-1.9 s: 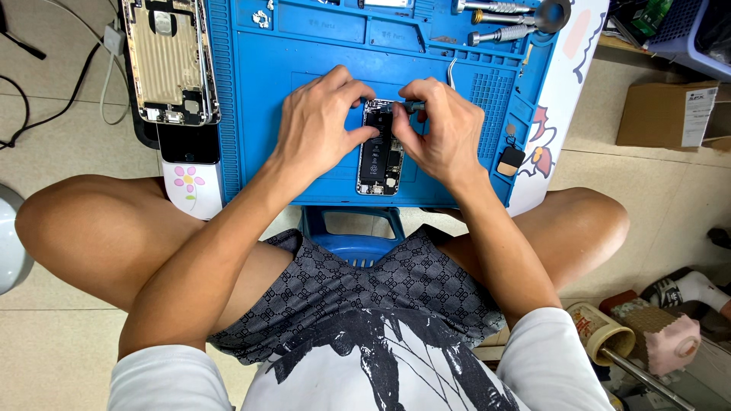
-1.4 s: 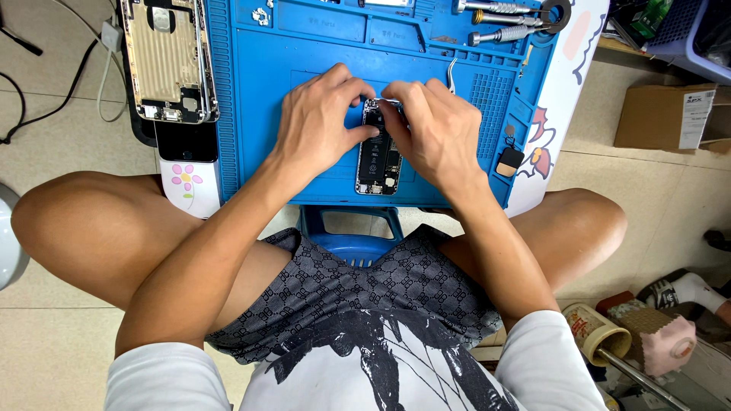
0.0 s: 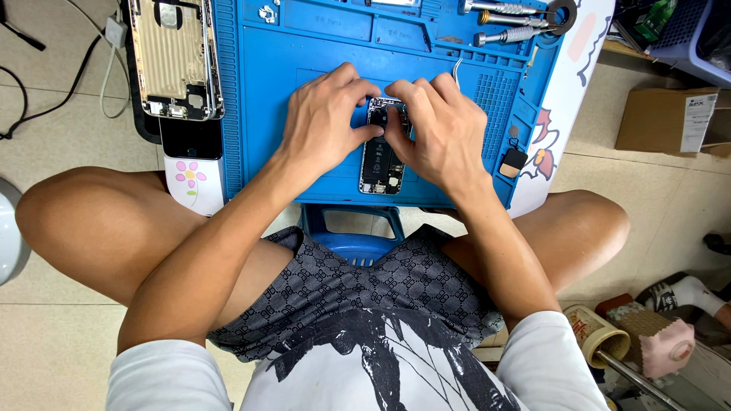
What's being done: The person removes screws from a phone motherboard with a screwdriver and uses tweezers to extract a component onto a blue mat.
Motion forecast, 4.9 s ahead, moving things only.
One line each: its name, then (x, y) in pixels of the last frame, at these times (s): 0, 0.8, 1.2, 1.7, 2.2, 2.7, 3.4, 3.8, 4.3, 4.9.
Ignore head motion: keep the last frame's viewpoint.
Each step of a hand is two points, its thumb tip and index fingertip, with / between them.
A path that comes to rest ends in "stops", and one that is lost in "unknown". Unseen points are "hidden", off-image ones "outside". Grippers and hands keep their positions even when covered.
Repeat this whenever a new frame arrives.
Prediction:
left hand: (380, 134)/(377, 93) (381, 133)/(375, 93) (368, 124)/(361, 106) (376, 129)/(369, 98) (375, 130)/(360, 107) (380, 133)/(375, 95) (377, 131)/(369, 99) (380, 131)/(376, 95) (377, 132)/(375, 97) (380, 132)/(372, 100)
right hand: (396, 96)/(395, 92) (383, 100)/(399, 99) (391, 102)/(379, 94) (401, 108)/(385, 92) (392, 98)/(383, 93) (379, 87)/(397, 86) (399, 106)/(384, 91) (386, 97)/(399, 102) (376, 99)/(413, 110) (414, 99)/(406, 100)

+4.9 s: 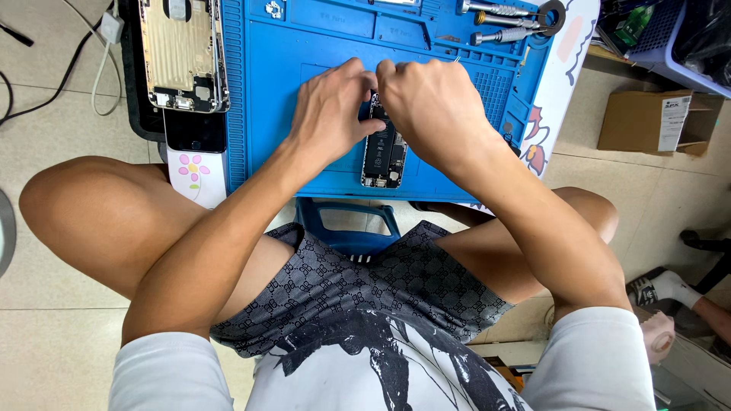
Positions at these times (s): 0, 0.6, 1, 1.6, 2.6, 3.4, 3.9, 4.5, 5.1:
blue precision screwdriver: hidden hidden hidden (454, 109) (420, 100) (446, 88) (447, 85) (455, 83) (442, 94)
left hand: (382, 128)/(375, 96) (381, 127)/(379, 91) (380, 128)/(377, 92) (382, 109)/(380, 84) (377, 119)/(380, 89) (382, 115)/(382, 90) (395, 97)/(395, 96) (371, 83)/(367, 87) (272, 58)/(285, 70)
right hand: (416, 95)/(409, 96) (385, 98)/(418, 96) (387, 91)/(414, 105) (437, 104)/(440, 107) (403, 97)/(405, 99) (442, 82)/(438, 86) (458, 77)/(445, 82) (467, 76)/(453, 80) (446, 85)/(436, 90)

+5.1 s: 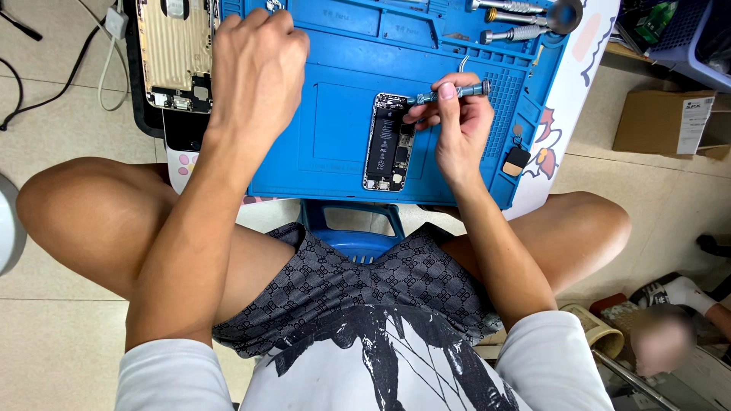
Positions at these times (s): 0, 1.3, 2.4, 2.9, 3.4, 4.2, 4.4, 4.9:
blue precision screwdriver: (443, 95) (437, 99) (442, 91) (430, 96) (417, 97) (417, 115) (414, 97) (408, 95)
left hand: (270, 55)/(283, 68) (262, 72)/(278, 78) (383, 130)/(378, 87) (384, 130)/(376, 91) (384, 129)/(376, 88) (416, 105)/(439, 92) (405, 103)/(433, 96) (415, 97)/(426, 80)
right hand: (448, 86)/(438, 90) (434, 92)/(427, 95) (430, 86)/(431, 87) (413, 91)/(414, 93) (403, 91)/(407, 93) (409, 102)/(411, 97) (405, 99)/(411, 100) (419, 90)/(410, 89)

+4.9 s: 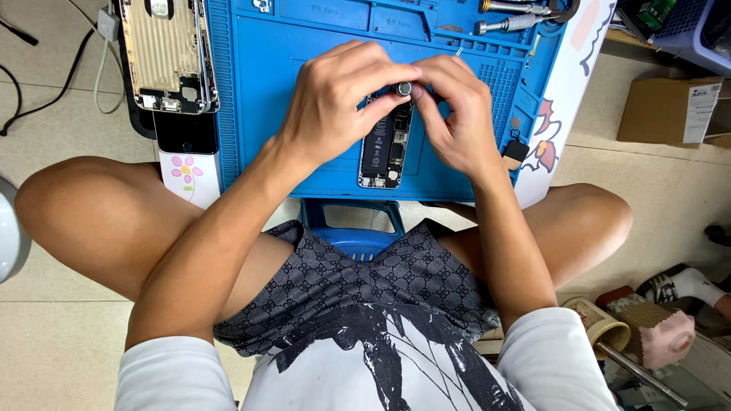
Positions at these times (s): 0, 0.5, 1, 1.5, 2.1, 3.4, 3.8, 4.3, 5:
blue precision screwdriver: (401, 90) (388, 85) (387, 84) (393, 81) (386, 84) (384, 84) (381, 85) (387, 82) (388, 84)
left hand: (408, 92)/(418, 75) (404, 77)/(399, 55) (407, 93)/(405, 54) (409, 85)/(394, 85) (397, 95)/(393, 91) (389, 97)/(413, 64) (386, 97)/(410, 65) (385, 92)/(411, 52) (361, 120)/(374, 60)
right hand: (412, 85)/(403, 84) (386, 82)/(397, 74) (383, 82)/(390, 75) (391, 75)/(399, 71) (386, 80)/(392, 76) (383, 82)/(383, 74) (383, 84)/(381, 77) (387, 81)/(388, 73) (391, 78)/(392, 73)

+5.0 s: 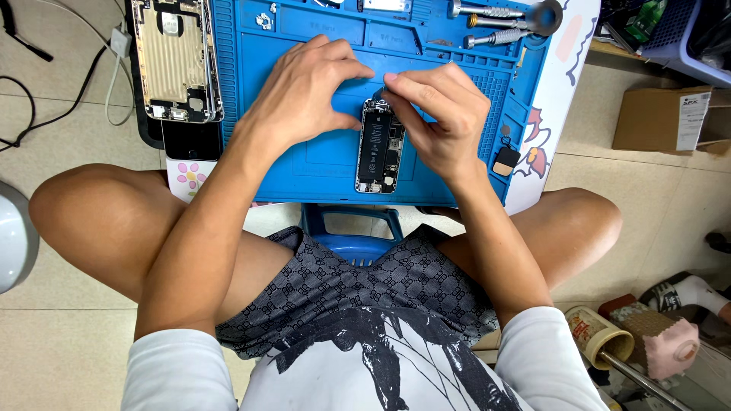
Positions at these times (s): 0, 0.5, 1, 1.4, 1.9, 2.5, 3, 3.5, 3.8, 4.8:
left hand: (359, 128)/(371, 72) (367, 133)/(372, 82) (369, 134)/(371, 93) (369, 134)/(372, 93) (367, 134)/(371, 94) (371, 133)/(371, 96) (370, 133)/(358, 97) (371, 133)/(359, 102) (369, 133)/(363, 95) (369, 133)/(353, 100)
right hand: (386, 87)/(386, 82) (389, 85)/(391, 78) (388, 85)/(390, 78) (387, 87)/(388, 82) (386, 88)/(389, 82) (379, 90)/(383, 102) (369, 83)/(390, 82) (386, 104)/(377, 100) (367, 87)/(396, 83) (384, 108)/(371, 90)

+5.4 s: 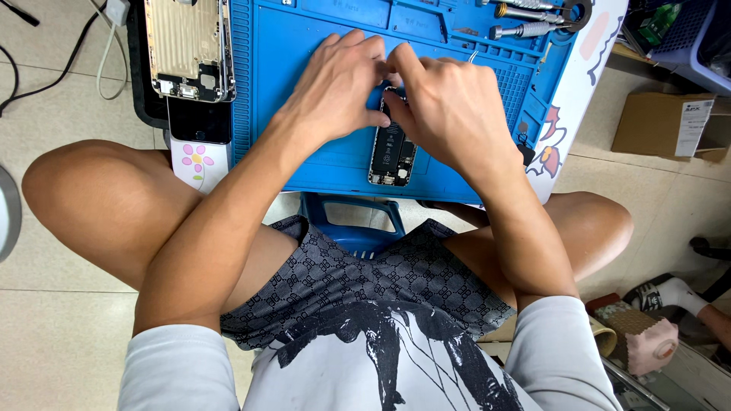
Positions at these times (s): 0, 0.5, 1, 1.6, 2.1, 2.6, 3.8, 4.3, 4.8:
blue precision screwdriver: (394, 80) (395, 79) (409, 91) (464, 103) (455, 108) (452, 107) (459, 107) (453, 108) (450, 109)
left hand: (387, 121)/(380, 79) (389, 121)/(378, 79) (389, 121)/(391, 81) (397, 90)/(396, 76) (419, 78)/(421, 75) (416, 85)/(417, 81) (362, 29)/(362, 36) (282, 19)/(286, 31) (280, 34)/(289, 44)
right hand: (415, 91)/(404, 73) (402, 84)/(406, 74) (408, 97)/(410, 78) (452, 108)/(451, 98) (449, 109)/(452, 98) (444, 108)/(447, 97) (448, 105)/(451, 96) (444, 108)/(446, 98) (443, 110)/(444, 100)

